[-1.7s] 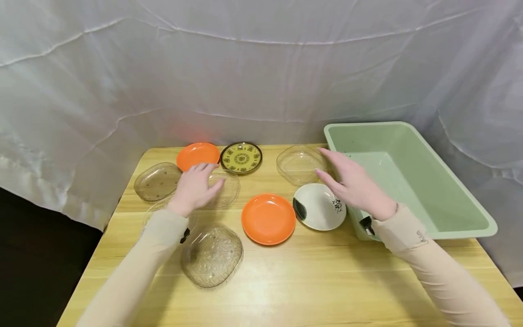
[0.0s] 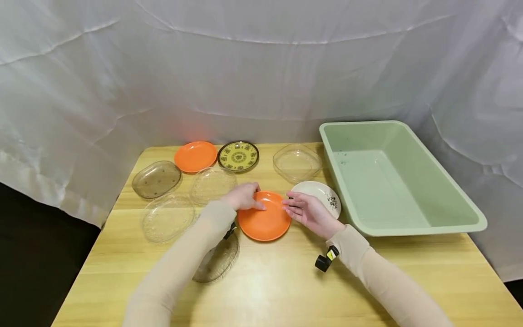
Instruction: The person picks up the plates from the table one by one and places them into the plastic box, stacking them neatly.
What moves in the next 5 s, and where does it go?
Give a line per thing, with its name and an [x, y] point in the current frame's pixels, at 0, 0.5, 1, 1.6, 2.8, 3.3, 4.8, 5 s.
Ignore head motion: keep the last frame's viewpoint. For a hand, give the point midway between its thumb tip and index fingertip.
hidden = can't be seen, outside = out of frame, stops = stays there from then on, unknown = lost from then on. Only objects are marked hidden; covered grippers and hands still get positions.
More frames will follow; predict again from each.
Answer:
orange plate: [265, 216] [264, 216] [264, 217] [265, 214] [266, 205] [267, 195] [275, 188] [276, 187]
left hand: [265, 201] [263, 201] [262, 200] [262, 195] [260, 185] [256, 179] [260, 171] [260, 170]
right hand: [292, 196] [292, 195] [291, 195] [295, 195] [300, 187] [299, 183] [290, 178] [293, 179]

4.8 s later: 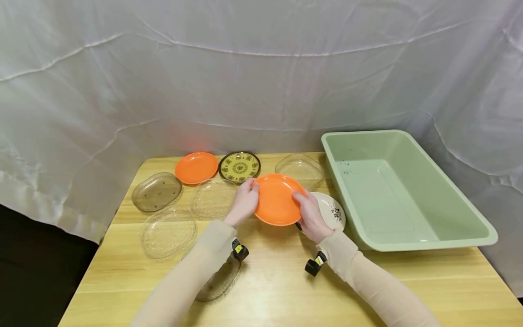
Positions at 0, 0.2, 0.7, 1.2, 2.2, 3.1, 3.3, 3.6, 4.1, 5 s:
orange plate: [279, 200] [279, 199] [282, 199] [301, 194] [377, 165] [389, 166] [388, 169] [382, 175] [377, 184] [375, 194]
left hand: [262, 182] [262, 181] [265, 182] [275, 174] [320, 180] [359, 204] stops
right hand: [293, 189] [296, 189] [298, 190] [317, 188] [375, 159] [397, 161] [396, 165] [390, 170] [385, 175] [380, 182]

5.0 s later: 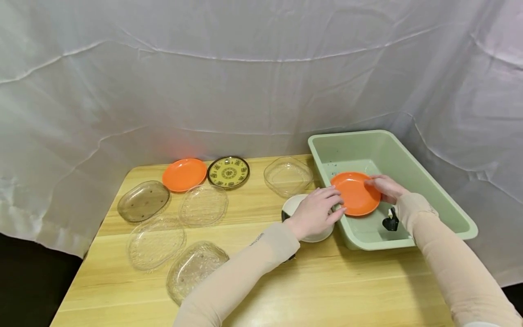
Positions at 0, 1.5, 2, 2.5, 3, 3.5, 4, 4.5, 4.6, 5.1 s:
white plate with dark floral pattern: [308, 218] [308, 218] [308, 218] [308, 218] [308, 219] [309, 218] [302, 219] [285, 221] [282, 220] [271, 221]
left hand: [346, 207] [345, 205] [303, 185] [282, 193] [287, 205] [289, 209] [283, 210] [266, 213] [264, 213] [256, 212]
right hand: [366, 182] [374, 173] [358, 161] [331, 161] [321, 169] [319, 174] [312, 181] [304, 190] [302, 193] [297, 201]

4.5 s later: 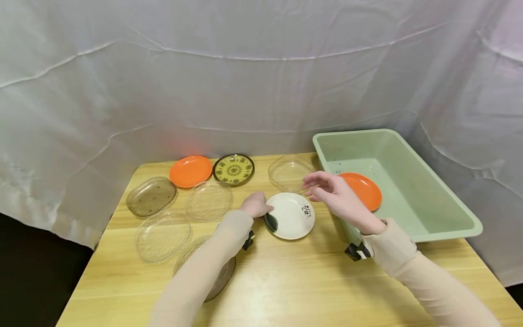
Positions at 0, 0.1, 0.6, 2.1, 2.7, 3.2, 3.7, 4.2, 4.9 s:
white plate with dark floral pattern: [289, 216] [286, 215] [276, 216] [266, 216] [264, 213] [262, 208] [263, 204] [266, 199] [272, 198]
left hand: [271, 209] [268, 209] [261, 209] [255, 202] [252, 196] [249, 191] [249, 188] [253, 185] [258, 185]
right hand: [308, 186] [306, 189] [301, 198] [302, 205] [302, 202] [297, 199] [298, 194] [295, 191] [292, 187]

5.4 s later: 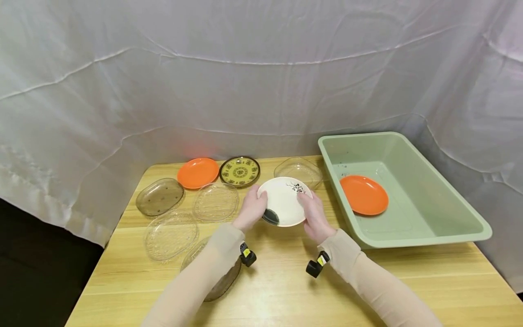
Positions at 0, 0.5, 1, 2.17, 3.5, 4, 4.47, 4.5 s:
white plate with dark floral pattern: [284, 202] [285, 203] [287, 202] [307, 180] hidden hidden [377, 169] [377, 169]
left hand: [268, 189] [270, 191] [265, 184] [271, 184] [336, 190] [351, 200] [353, 205] [353, 205]
right hand: [299, 191] [301, 197] [304, 196] [328, 176] unknown

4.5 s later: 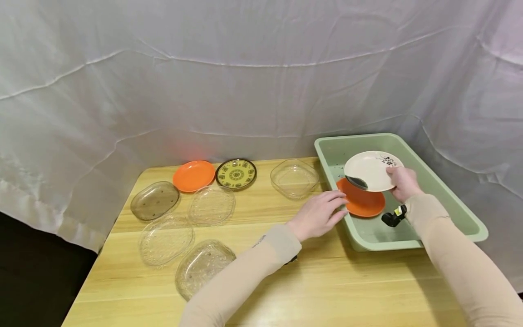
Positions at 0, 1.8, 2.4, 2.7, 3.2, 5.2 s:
white plate with dark floral pattern: [373, 171] [364, 192] [364, 194] [363, 195] stops
right hand: [384, 166] [377, 185] [383, 183] [384, 185] [384, 188] [378, 178]

